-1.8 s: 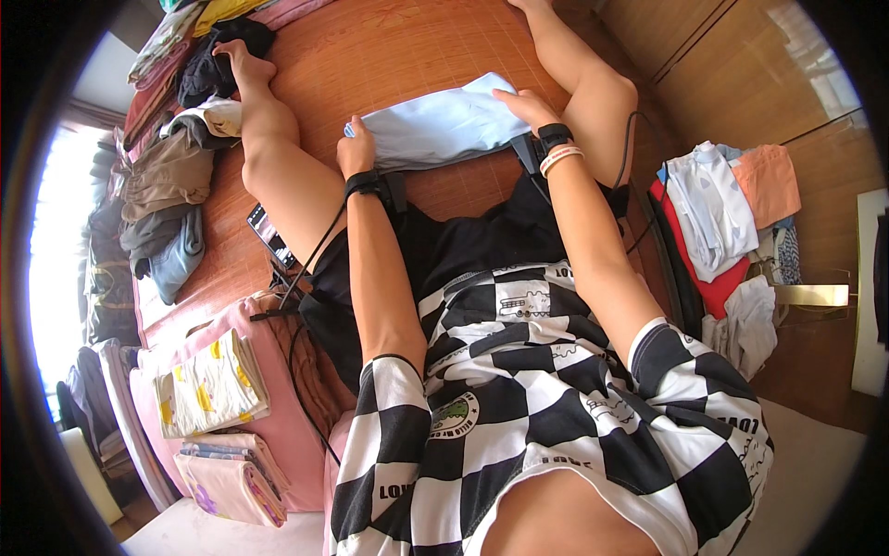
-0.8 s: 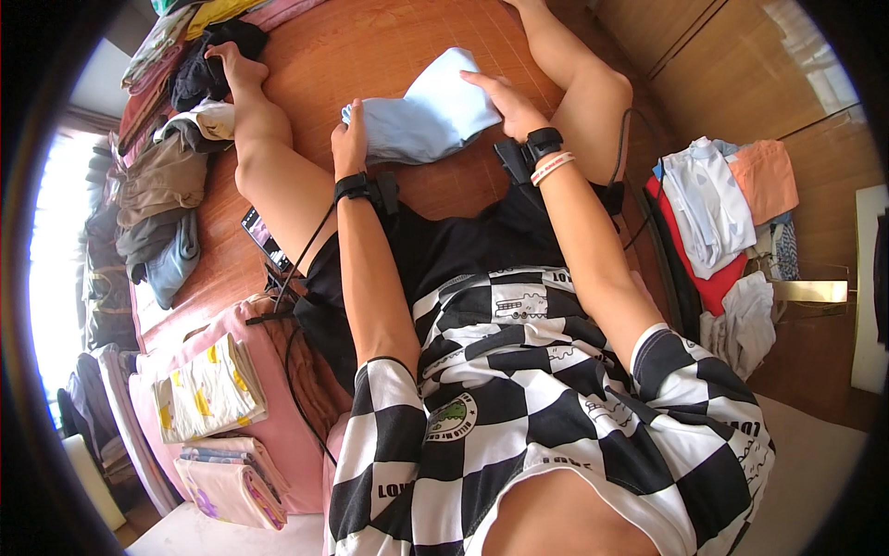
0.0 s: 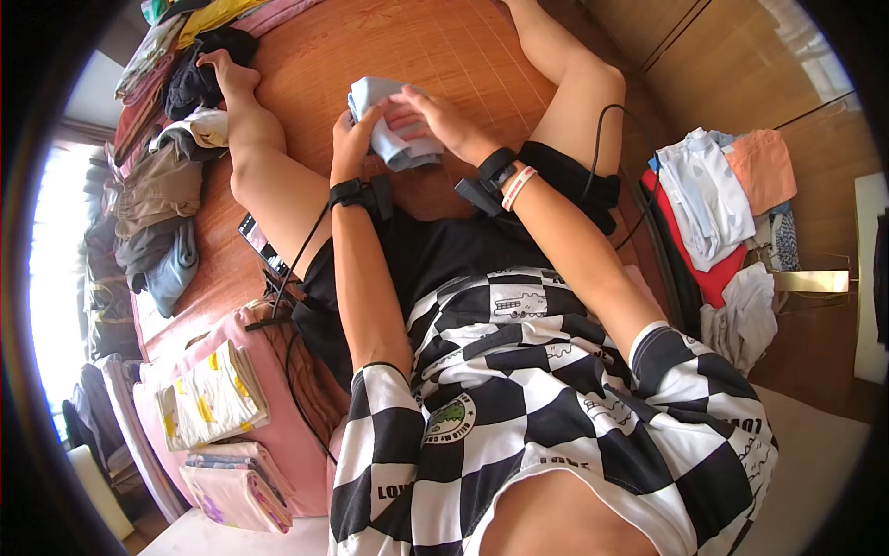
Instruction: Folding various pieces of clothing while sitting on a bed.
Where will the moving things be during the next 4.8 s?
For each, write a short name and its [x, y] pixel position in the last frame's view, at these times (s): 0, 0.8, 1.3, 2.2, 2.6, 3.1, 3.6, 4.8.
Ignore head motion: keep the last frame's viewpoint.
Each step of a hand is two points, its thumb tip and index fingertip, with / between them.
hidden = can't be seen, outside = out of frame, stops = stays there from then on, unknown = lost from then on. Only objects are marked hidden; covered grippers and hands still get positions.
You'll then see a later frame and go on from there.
light blue garment: [389, 122] [406, 113] [397, 115] [386, 119] [383, 122] [388, 103] [423, 118] [695, 101]
left hand: [379, 99]/[379, 106] [384, 102]/[386, 117] [383, 106]/[381, 115] [350, 101]/[368, 110] [355, 100]/[370, 107] [389, 106]/[394, 110] [363, 124]/[353, 130] [619, 44]/[629, 50]
right hand: [408, 87]/[388, 104] [424, 100]/[422, 102] [422, 104]/[426, 101] [410, 110]/[422, 101] [411, 107]/[439, 92] [400, 135]/[408, 132] [480, 87]/[486, 100] [763, 125]/[760, 118]

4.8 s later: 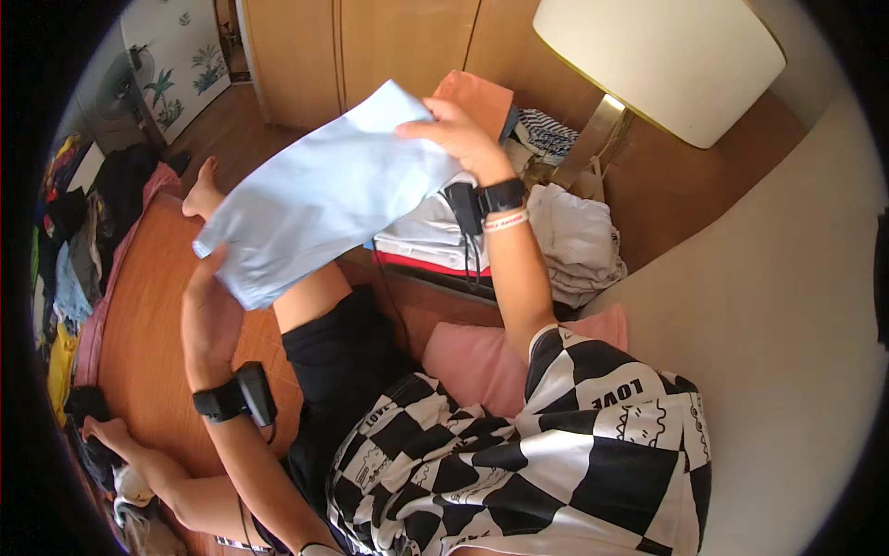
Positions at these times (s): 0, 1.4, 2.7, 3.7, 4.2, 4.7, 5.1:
light blue garment: [326, 192] [457, 160] stops
white baby shirt with yellow sleeves: [131, 484] [131, 484] hidden [198, 389] [90, 379] [137, 419] [221, 410]
left hand: [217, 252]/[238, 231] [189, 323]/[200, 308] unknown
right hand: [397, 128]/[394, 122] [205, 189]/[211, 167] [215, 404]/[225, 401] [191, 340]/[196, 345] unknown

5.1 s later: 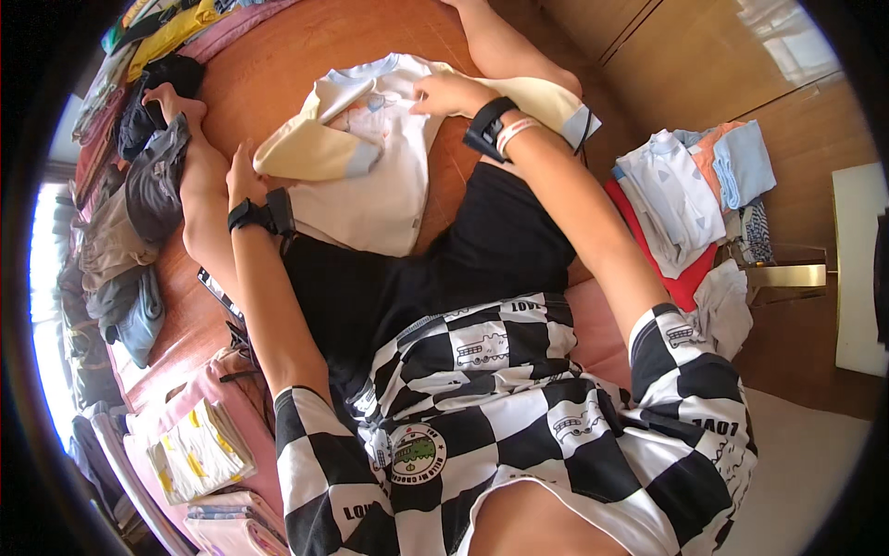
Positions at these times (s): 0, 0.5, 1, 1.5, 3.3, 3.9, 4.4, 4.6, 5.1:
white baby shirt with yellow sleeves: [372, 153] [370, 145] [368, 137] [362, 131] [362, 143] [372, 150] [361, 139] [349, 148] [354, 141]
left hand: [251, 137]/[260, 145] [226, 143]/[218, 137] [322, 144]/[299, 127] [367, 170]/[361, 171] [247, 106]/[244, 106] [374, 178]/[331, 137] [372, 184]/[344, 137] [380, 221]/[360, 197] [354, 212]/[355, 206]
right hand: [409, 113]/[416, 98] [419, 103]/[420, 79] [402, 157]/[404, 137] [390, 153]/[391, 133] [421, 75]/[420, 56] [384, 139]/[375, 118] [391, 129]/[388, 112] [369, 114]/[366, 98] [415, 210]/[407, 190]

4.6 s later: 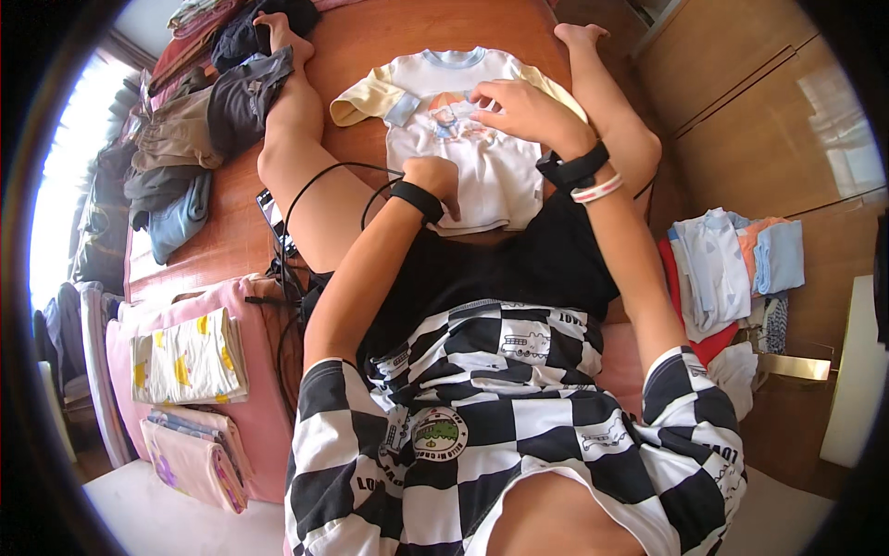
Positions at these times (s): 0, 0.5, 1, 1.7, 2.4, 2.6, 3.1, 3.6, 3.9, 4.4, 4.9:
left hand: [451, 215]/[438, 187] [431, 197]/[432, 193] [442, 216]/[437, 200] [447, 143]/[439, 117] [474, 157]/[461, 135] [468, 181]/[451, 174] [444, 170]/[428, 185] [420, 157]/[414, 170] [406, 146]/[399, 156] [431, 141]/[423, 129] [422, 136]/[395, 128]
right hand: [479, 115]/[478, 100] [484, 216]/[483, 196] [493, 199]/[492, 185] [482, 146]/[485, 126] [507, 132]/[512, 115] [500, 157]/[513, 170] [500, 168]/[507, 184] [515, 181]/[528, 193] [510, 170]/[517, 173] [511, 191]/[523, 204] [514, 179]/[527, 190]

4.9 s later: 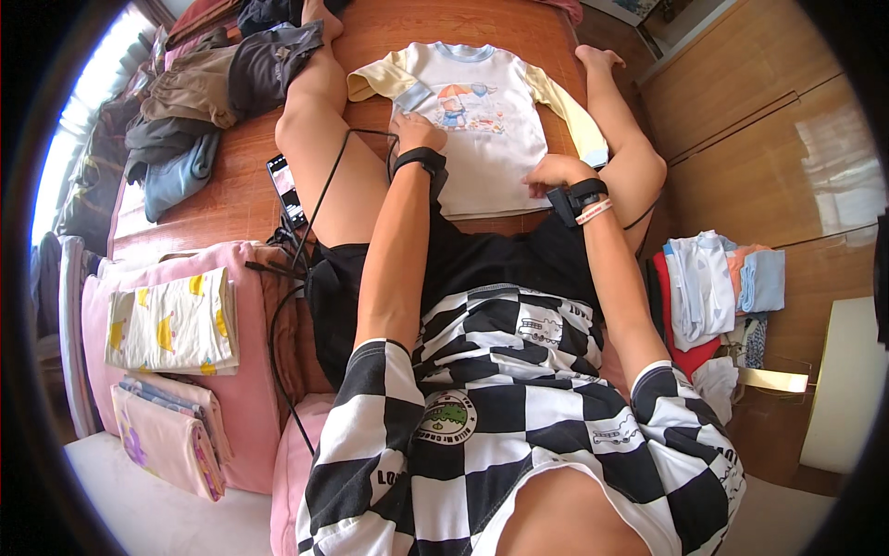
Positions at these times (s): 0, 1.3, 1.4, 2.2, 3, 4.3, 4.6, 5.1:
left hand: [441, 128]/[414, 117] [453, 134]/[433, 123] [453, 134]/[433, 123] [450, 137]/[430, 121] [421, 102]/[408, 84] outside [551, 54]/[528, 45] [464, 89]/[462, 64]
right hand: [523, 182]/[533, 194] [596, 150]/[596, 142] [593, 146]/[594, 137] [645, 92]/[647, 100] outside [522, 98]/[526, 105] [555, 84]/[558, 94] [522, 91]/[524, 90]

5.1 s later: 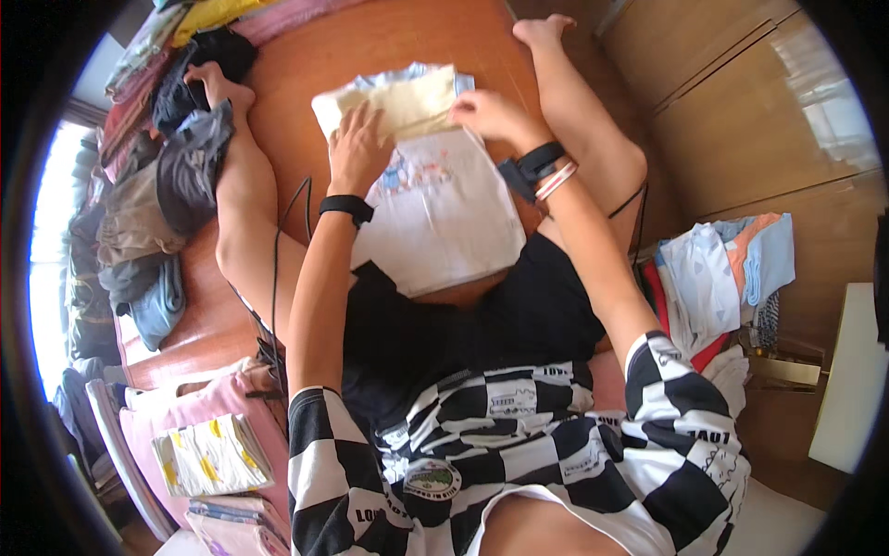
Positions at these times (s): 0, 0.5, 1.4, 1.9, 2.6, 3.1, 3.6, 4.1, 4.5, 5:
left hand: [389, 136]/[378, 108] [351, 164]/[329, 136] [240, 290]/[210, 265] [231, 232]/[221, 227] [249, 234]/[238, 225] stops
right hand: [452, 116]/[455, 111] [458, 141]/[463, 114] [464, 160]/[463, 142] [467, 158]/[473, 141] stops

